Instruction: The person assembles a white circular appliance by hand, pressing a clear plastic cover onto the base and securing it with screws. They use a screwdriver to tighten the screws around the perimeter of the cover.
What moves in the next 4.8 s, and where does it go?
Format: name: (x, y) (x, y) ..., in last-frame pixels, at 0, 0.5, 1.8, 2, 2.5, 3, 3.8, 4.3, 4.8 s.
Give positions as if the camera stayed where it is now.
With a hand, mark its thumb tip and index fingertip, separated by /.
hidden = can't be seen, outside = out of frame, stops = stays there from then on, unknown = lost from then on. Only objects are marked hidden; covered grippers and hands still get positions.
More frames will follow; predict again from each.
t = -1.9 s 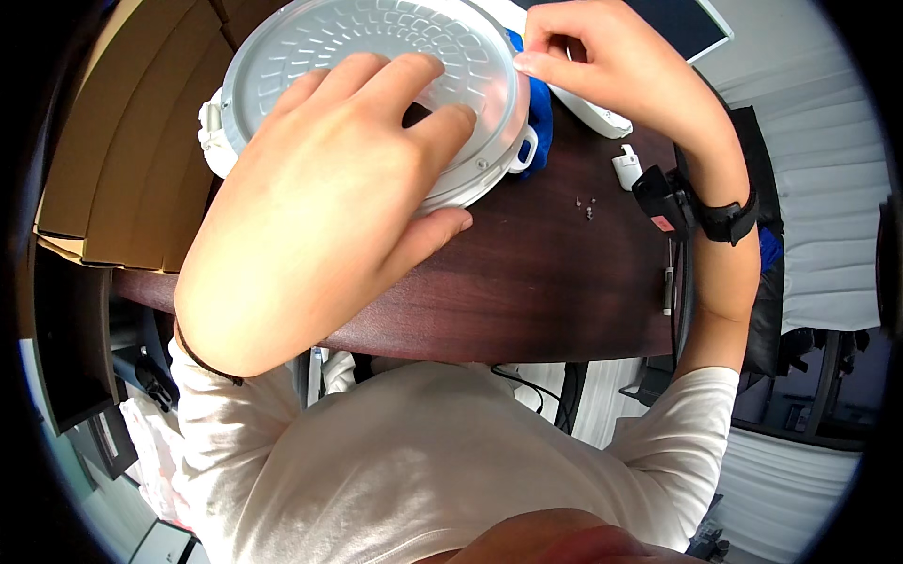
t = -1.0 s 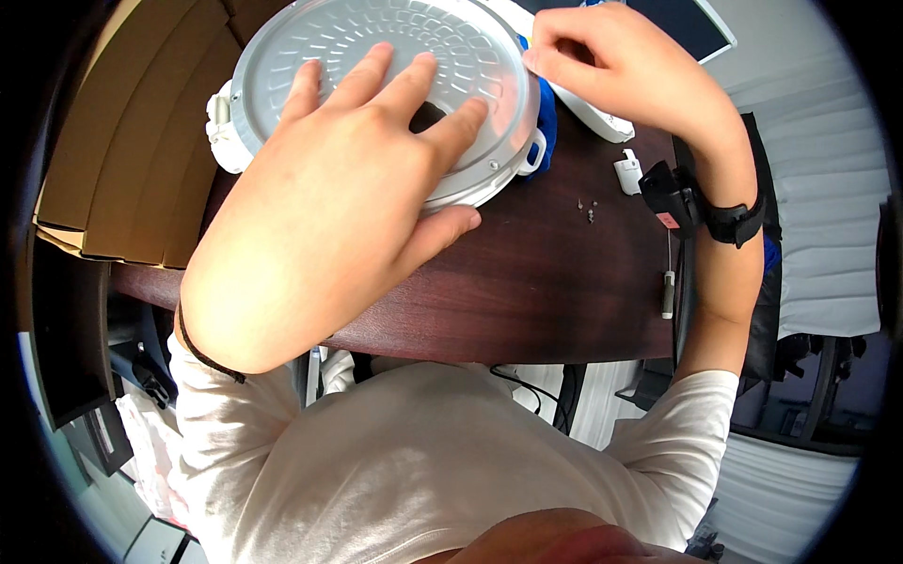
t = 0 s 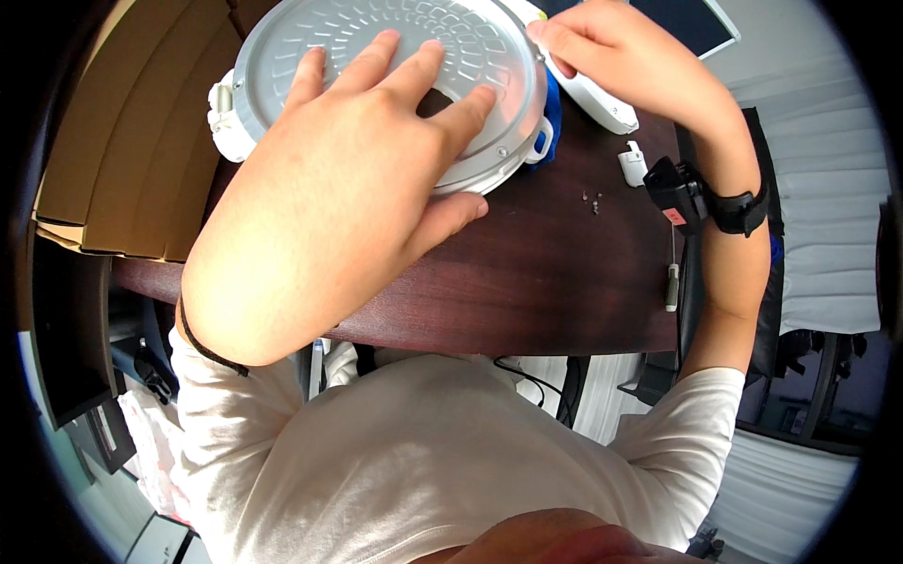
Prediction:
small silver screw: hidden hidden (581, 153) (503, 150) stops
left hand: (448, 195)/(482, 91) (428, 192)/(472, 90) (441, 194)/(479, 89) (435, 192)/(465, 86) (437, 193)/(464, 86) (431, 192)/(452, 89) (435, 192)/(459, 85) (428, 189)/(458, 86) unknown
right hand: (538, 32)/(564, 66) (619, 191)/(627, 183) (588, 160)/(583, 159) (516, 141)/(522, 147) (507, 142)/(511, 145) (507, 145)/(511, 149) (530, 143)/(517, 126) (509, 150)/(529, 143) (517, 150)/(518, 138)

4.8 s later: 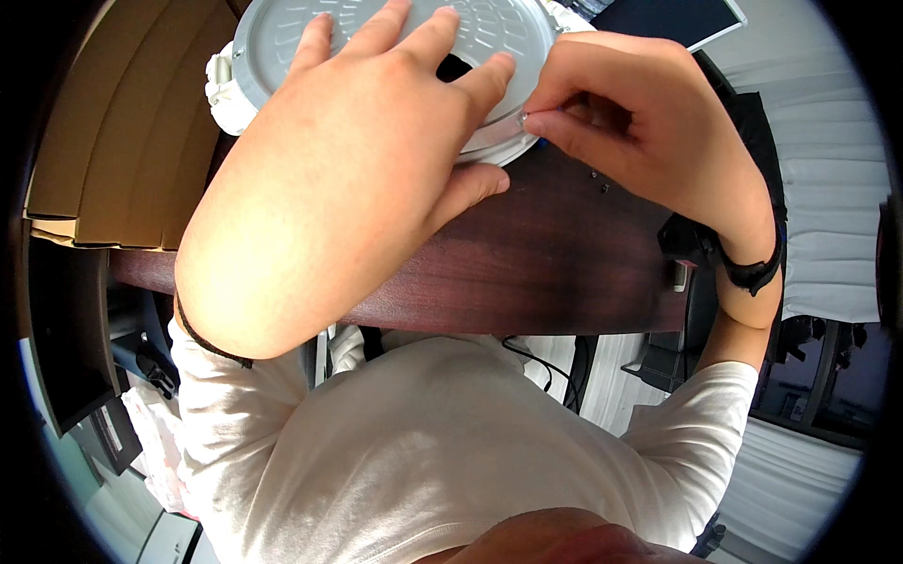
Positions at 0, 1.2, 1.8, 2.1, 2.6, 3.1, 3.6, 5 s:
right hand: (536, 118)/(538, 105) (537, 123)/(532, 102) (542, 125)/(536, 100) (538, 122)/(544, 104) (544, 122)/(539, 101) (535, 122)/(530, 93) (538, 125)/(526, 104) (532, 126)/(520, 112)

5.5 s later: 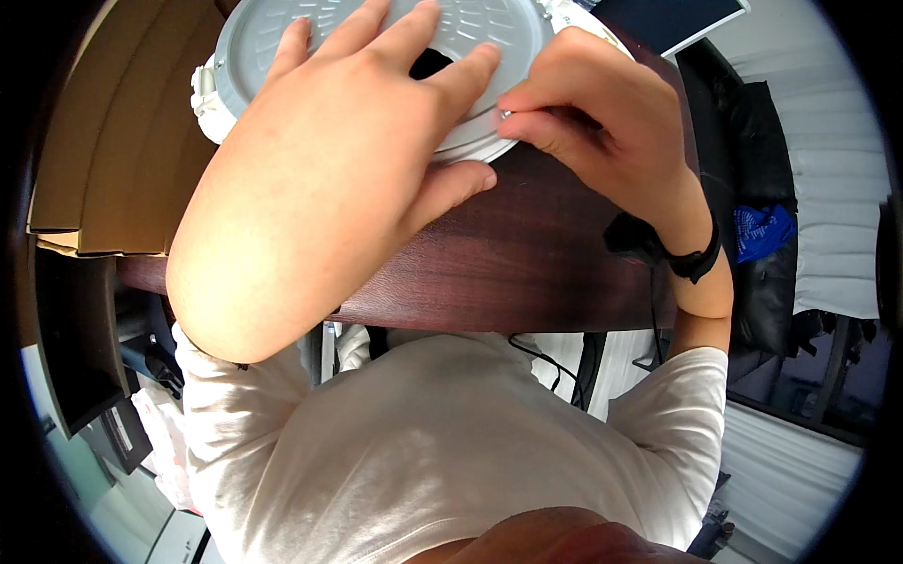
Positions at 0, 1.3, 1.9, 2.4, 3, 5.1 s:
left hand: (419, 156)/(461, 49) (447, 165)/(478, 45) (424, 154)/(461, 43) unknown
right hand: (507, 123)/(503, 107) (515, 118)/(516, 102) (511, 111)/(524, 90) (511, 112)/(508, 97) (583, 125)/(595, 115) (627, 103)/(625, 106)

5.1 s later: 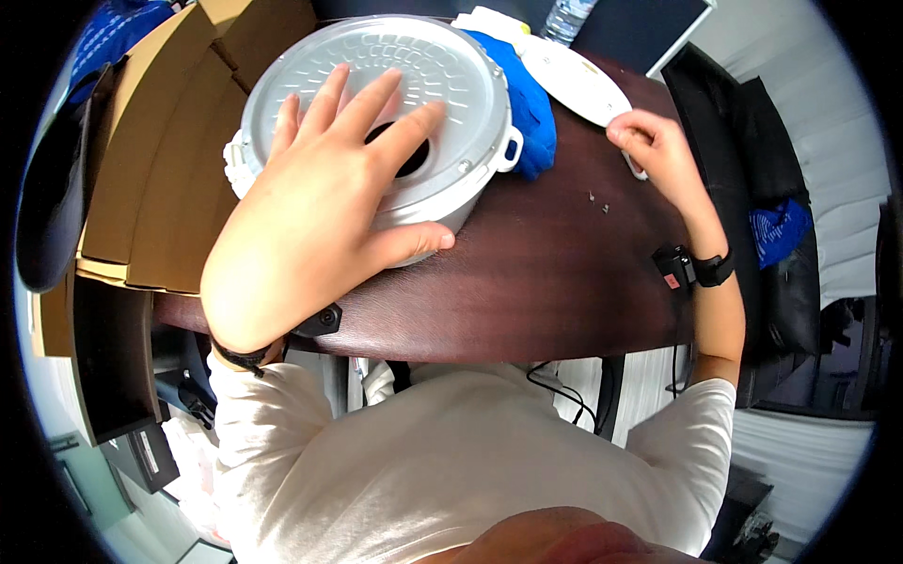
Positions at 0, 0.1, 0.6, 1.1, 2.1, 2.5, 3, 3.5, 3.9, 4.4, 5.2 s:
small silver screw: hidden (569, 73) (388, 13) stops
right hand: (607, 132)/(607, 135) (567, 73)/(563, 80) (372, 10)/(377, 21) (373, 16)/(377, 24) (380, 5)/(398, 5) outside (387, 7)/(398, 3) outside (383, 8)/(400, 2) (386, 7)/(401, 4) (386, 7)/(390, 5)

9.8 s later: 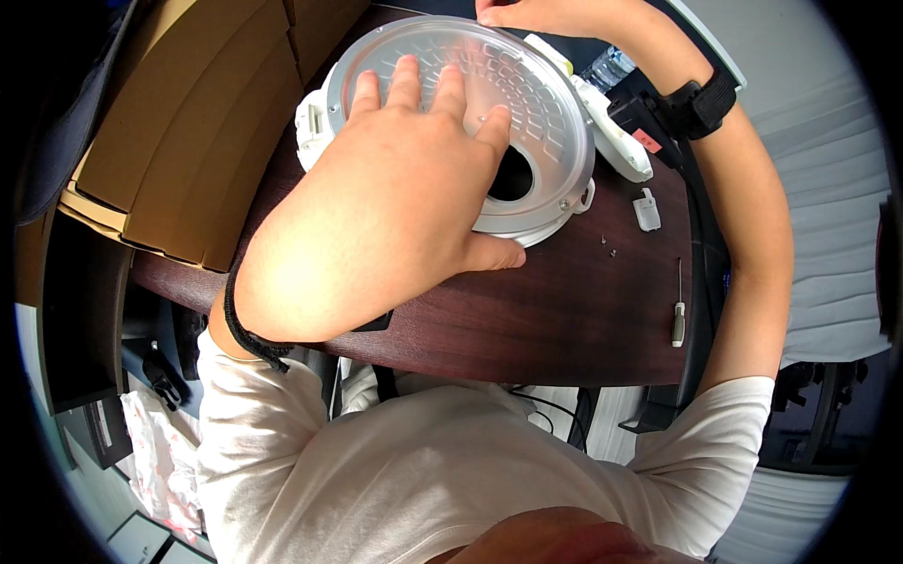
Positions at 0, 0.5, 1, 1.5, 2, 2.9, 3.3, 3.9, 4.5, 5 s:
right hand: (489, 14)/(490, 16) (483, 12)/(489, 15) (491, 14)/(488, 17) (481, 15)/(489, 16) (487, 19)/(494, 29) (484, 21)/(486, 25) (483, 18)/(485, 23) (485, 8)/(489, 13) (496, 26)/(484, 29) (602, 54)/(587, 47)

